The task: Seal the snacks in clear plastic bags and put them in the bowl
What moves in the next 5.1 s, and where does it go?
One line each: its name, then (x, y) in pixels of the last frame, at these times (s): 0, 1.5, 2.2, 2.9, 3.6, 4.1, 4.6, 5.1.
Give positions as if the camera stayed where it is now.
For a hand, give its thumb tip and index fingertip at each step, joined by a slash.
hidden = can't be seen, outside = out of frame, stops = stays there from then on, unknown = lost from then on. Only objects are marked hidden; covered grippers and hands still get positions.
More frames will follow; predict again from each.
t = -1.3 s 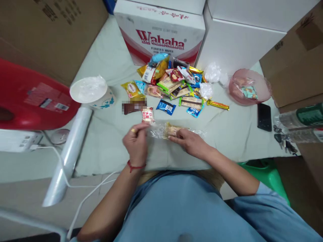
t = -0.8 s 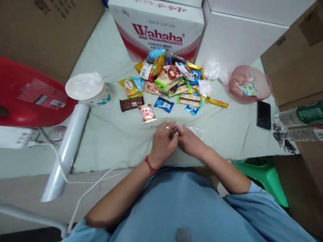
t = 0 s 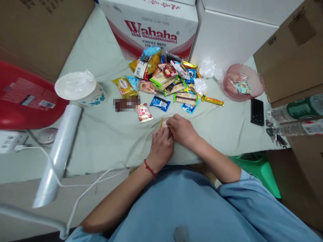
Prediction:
yellow snack packet in clear plastic: (166, 124) hidden (243, 86) stops
clear plastic wrap sheet: (200, 87) (200, 87) (200, 96) (178, 131) (180, 134) (179, 131) (182, 136) (182, 138)
left hand: (171, 139)/(174, 137) (156, 149)/(161, 145) (163, 143)/(167, 140) (164, 126)/(161, 130) (169, 129)/(165, 128) (180, 135)/(182, 136) (164, 132)/(161, 134) (155, 121)/(149, 127)

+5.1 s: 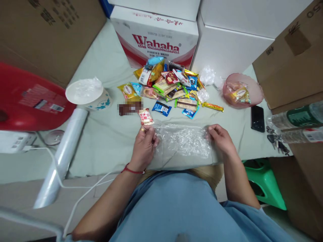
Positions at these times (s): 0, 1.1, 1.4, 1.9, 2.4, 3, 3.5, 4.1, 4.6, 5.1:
clear plastic wrap sheet: (182, 143) (173, 137) (170, 135) (189, 134) (187, 141) (180, 141) (179, 142) (176, 143) stops
green-edged cracker packet: (165, 85) (165, 85) (165, 85) (165, 85) (165, 85) (165, 85) (165, 85) (165, 85) (176, 78) (178, 136)
left hand: (156, 125)/(150, 131) (136, 136)/(123, 129) (167, 155)/(173, 163) (176, 135)/(177, 137) (181, 128)/(177, 129) (163, 128)/(156, 129) (152, 130)/(144, 123) (162, 139)/(165, 127) (163, 140)/(166, 128) unknown

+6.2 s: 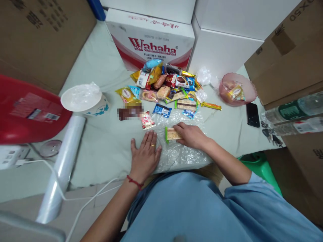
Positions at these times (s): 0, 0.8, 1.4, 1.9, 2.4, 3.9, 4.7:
clear plastic wrap sheet: (182, 145) (182, 136) (181, 128) (184, 126) (184, 127) (192, 127) (174, 124)
green-edged cracker packet: (176, 134) (181, 132) (181, 132) (182, 130) (181, 128) (180, 127) (172, 124)
left hand: (160, 146)/(158, 131) (153, 149)/(157, 147) (149, 125)/(151, 123) (164, 141)/(170, 132) (169, 140)/(175, 131) (183, 135)/(185, 128) (178, 139)/(184, 128)
right hand: (178, 140)/(173, 128) (206, 142)/(202, 144) (196, 116)/(192, 115) (167, 114)/(167, 117) (165, 105)/(171, 111) (186, 138)/(180, 136) (181, 122)/(180, 124)

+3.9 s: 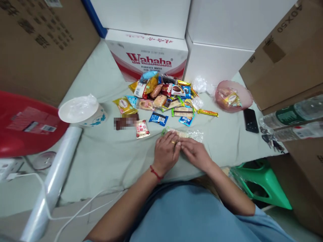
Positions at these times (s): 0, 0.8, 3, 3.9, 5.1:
clear plastic wrap sheet: (187, 135) (170, 132) hidden (241, 99) (241, 99)
green-edged cracker packet: (176, 135) (168, 133) hidden (241, 99) (241, 99)
clear plastic wrap sheet: (197, 103) (197, 103) (197, 103) (191, 129) (173, 140)
left hand: (179, 143)/(181, 136) (175, 148)/(181, 136) (153, 165)/(157, 160) (165, 146)/(167, 144) (162, 143)/(161, 140)
right hand: (182, 146)/(176, 145) (177, 129)/(177, 132) unknown

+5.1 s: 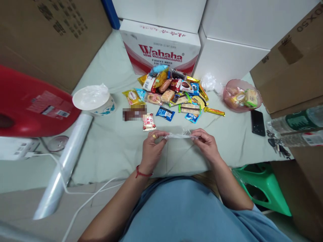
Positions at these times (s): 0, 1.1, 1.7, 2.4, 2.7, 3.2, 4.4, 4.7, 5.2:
clear plastic wrap sheet: (179, 136) (173, 140) (174, 143) (182, 144) (179, 141) (175, 141) (187, 140) (199, 139) (192, 145)
left hand: (168, 137)/(167, 135) (169, 139)/(165, 138) (176, 150)/(161, 144) (174, 141)/(173, 142) (167, 142)/(165, 144) (150, 143)/(149, 144) (166, 145)/(166, 142) (185, 162)/(191, 158) (184, 150)/(180, 143)
right hand: (190, 139)/(190, 138) (184, 137)/(183, 138) (187, 135)/(187, 136) (194, 134)/(191, 140) (189, 137)/(188, 134) (193, 132)/(192, 134) (211, 129)/(207, 130) (185, 149)/(186, 136) (184, 148)/(183, 137)

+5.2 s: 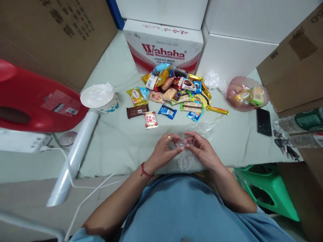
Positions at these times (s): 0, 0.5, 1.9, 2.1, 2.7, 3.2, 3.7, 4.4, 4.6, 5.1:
clear plastic wrap sheet: (192, 143) (173, 134) (177, 137) (180, 135) (189, 137) (189, 136) (185, 137) (180, 141) (180, 139) (184, 137)
left hand: (184, 147)/(181, 141) (145, 132)/(142, 136) (152, 128)/(154, 134) (149, 128)/(152, 133) (170, 134)/(171, 124) (172, 134)/(170, 121) (171, 133)/(170, 122) (167, 135)/(169, 122) (165, 135)/(166, 123) (166, 135)/(166, 123)
right hand: (185, 146)/(183, 134) (196, 133)/(196, 132) (201, 124)/(201, 128) (206, 123)/(206, 127) (208, 126)/(207, 129) (208, 147)/(213, 132) (198, 144)/(192, 142) (189, 142)/(183, 133) (196, 141)/(190, 138) (186, 87)/(184, 77)

